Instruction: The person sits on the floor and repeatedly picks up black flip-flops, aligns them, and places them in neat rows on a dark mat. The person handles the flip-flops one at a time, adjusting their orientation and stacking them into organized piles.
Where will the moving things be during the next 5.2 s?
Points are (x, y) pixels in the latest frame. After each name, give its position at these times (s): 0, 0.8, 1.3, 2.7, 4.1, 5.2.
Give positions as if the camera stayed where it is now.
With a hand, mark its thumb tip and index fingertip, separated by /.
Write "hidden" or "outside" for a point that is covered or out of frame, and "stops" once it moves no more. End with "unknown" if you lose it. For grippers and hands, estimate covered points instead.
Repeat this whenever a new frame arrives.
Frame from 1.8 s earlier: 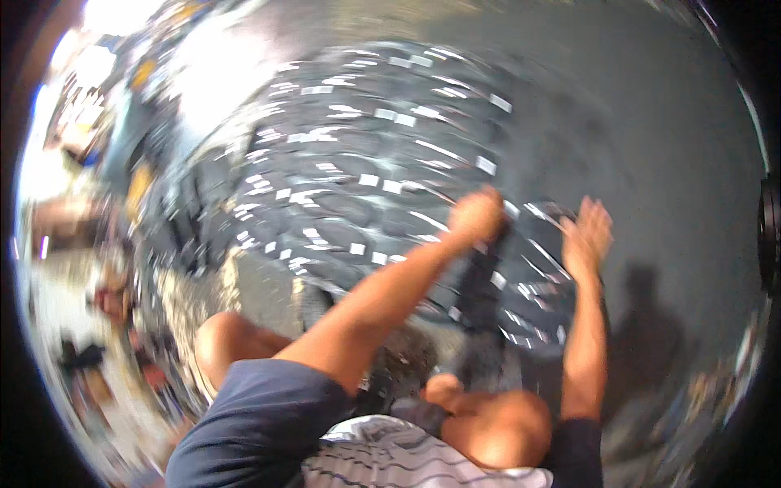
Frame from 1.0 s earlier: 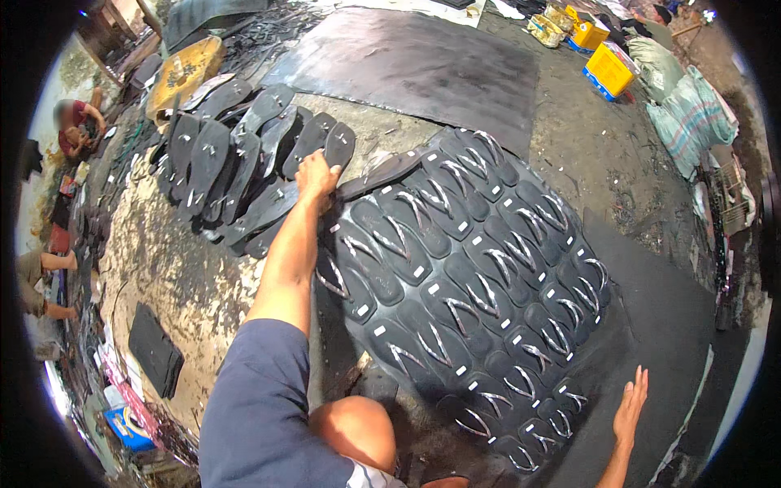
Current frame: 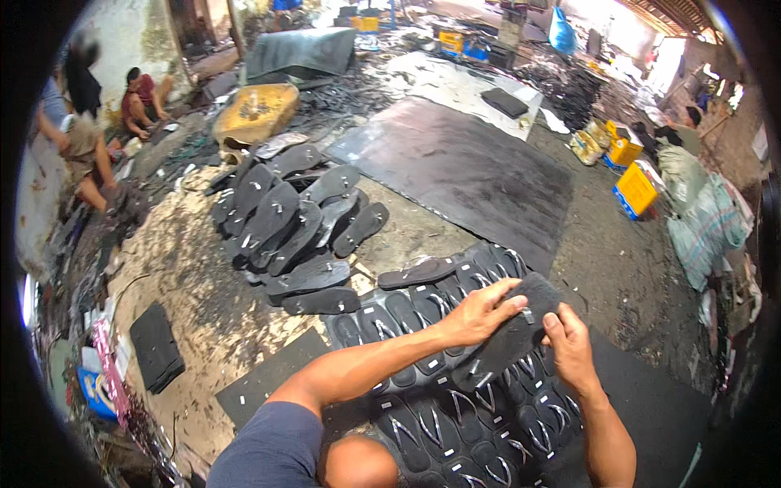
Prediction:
black flip-flop with silver straps: (512, 329) (672, 376) (606, 465) (560, 476) stops
black flip-flop with silver straps: (416, 273) (416, 273) (416, 273) (416, 273) (600, 389) (673, 389)
left hand: (525, 301)/(524, 286) (650, 396)/(639, 392) (592, 447)/(579, 456) (521, 313)/(519, 296) (650, 388)/(647, 371) (666, 415)/(655, 420)
right hand: (541, 323)/(539, 312) (649, 394)/(644, 390) (616, 470)/(630, 454) outside (648, 396)/(651, 370) (672, 420)/(674, 399)

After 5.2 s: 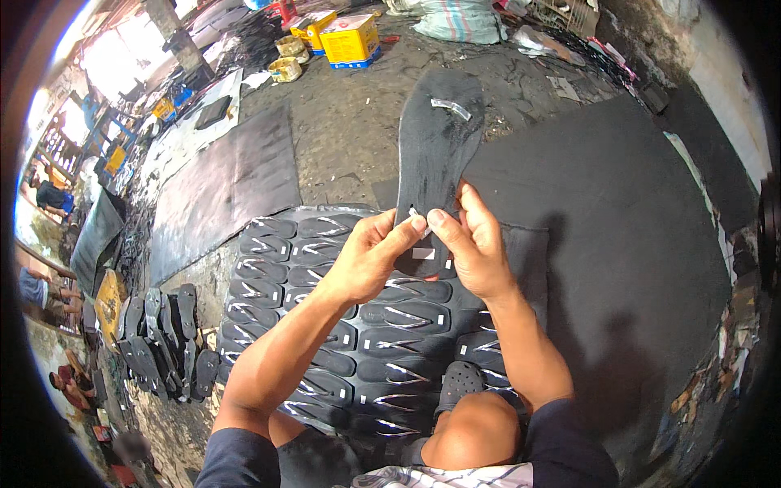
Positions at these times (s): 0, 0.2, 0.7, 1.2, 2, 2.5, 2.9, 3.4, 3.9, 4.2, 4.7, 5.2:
black flip-flop with silver straps: (434, 168) (438, 177) (505, 284) (492, 296) (497, 300) stops
black flip-flop with silver straps: (169, 324) (169, 324) (169, 324) (169, 324) (169, 324) (169, 324) (169, 324) (171, 331) (265, 314) (290, 310) (376, 265) (453, 180)
left hand: (415, 217)/(432, 226) (434, 221)/(451, 224) (455, 272)/(451, 269) (452, 295)/(443, 291) (466, 304)/(466, 286) (202, 367)/(195, 366) (207, 370)/(190, 359) (175, 351)/(163, 344) (217, 327)/(218, 294) (236, 317)/(241, 283) (351, 242)/(358, 207) (447, 204)/(455, 217)
right hand: (437, 212)/(429, 183) (451, 224)/(459, 189) (545, 280)/(547, 266) (524, 293)/(526, 283) (534, 287)/(530, 283) (584, 313)/(591, 304) (460, 257)/(461, 234) (397, 270)/(397, 246) (224, 322)/(224, 284) (248, 317)/(246, 274) (379, 247)/(368, 221) (461, 224)/(460, 203)

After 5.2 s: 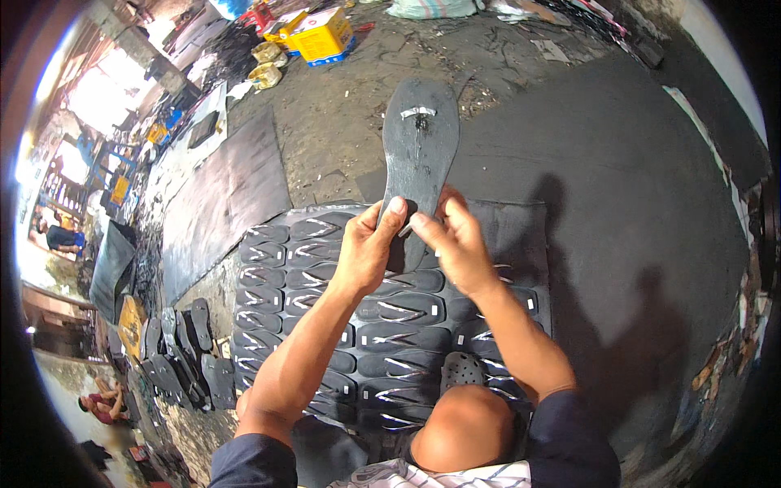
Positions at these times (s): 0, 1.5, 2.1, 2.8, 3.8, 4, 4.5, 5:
black flip-flop with silver straps: (417, 168) (492, 250) stops
black flip-flop with silver straps: (225, 383) (225, 383) (225, 383) (225, 383) (263, 316) (261, 303) (267, 269) (213, 260)
left hand: (398, 199)/(416, 210) (444, 252)/(436, 253) (471, 275)/(467, 261) (244, 296)/(240, 288) (211, 333)/(211, 309) (205, 309)/(218, 287) (258, 320)/(286, 321) (212, 315)/(240, 309)
right hand: (418, 218)/(417, 194) (530, 258)/(535, 239) (527, 263)/(547, 245) (553, 274)/(561, 258) (216, 319)/(218, 298) (221, 308)/(218, 284) (251, 251)/(252, 222) (231, 309)/(226, 289)

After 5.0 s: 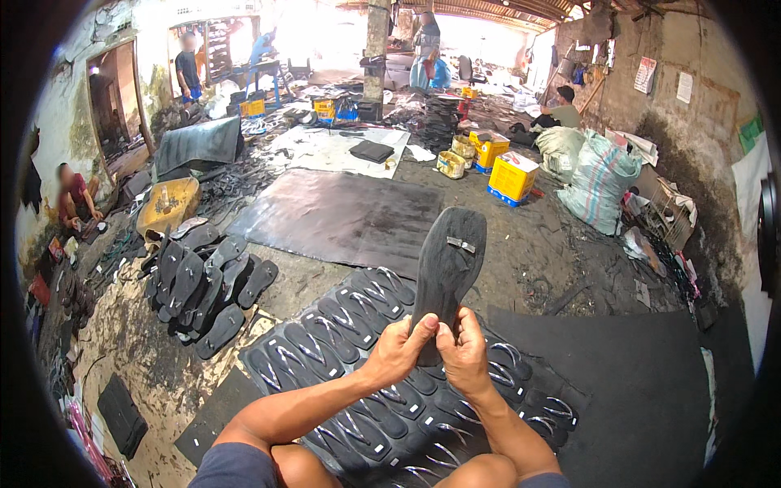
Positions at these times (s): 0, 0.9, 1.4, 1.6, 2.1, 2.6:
black flip-flop with silver straps: (444, 281) (590, 341) (561, 386) (555, 386) (566, 385) (562, 379)
left hand: (432, 320)/(438, 333) (546, 319)/(537, 323) (529, 377)/(519, 374) (529, 380)/(517, 376) (532, 387)/(542, 371) (524, 394)/(538, 376)
right hand: (438, 327)/(439, 309) (609, 355)/(614, 343) (572, 397)/(576, 391) (567, 402)/(570, 395) (564, 408)/(569, 399) (570, 414)/(573, 410)

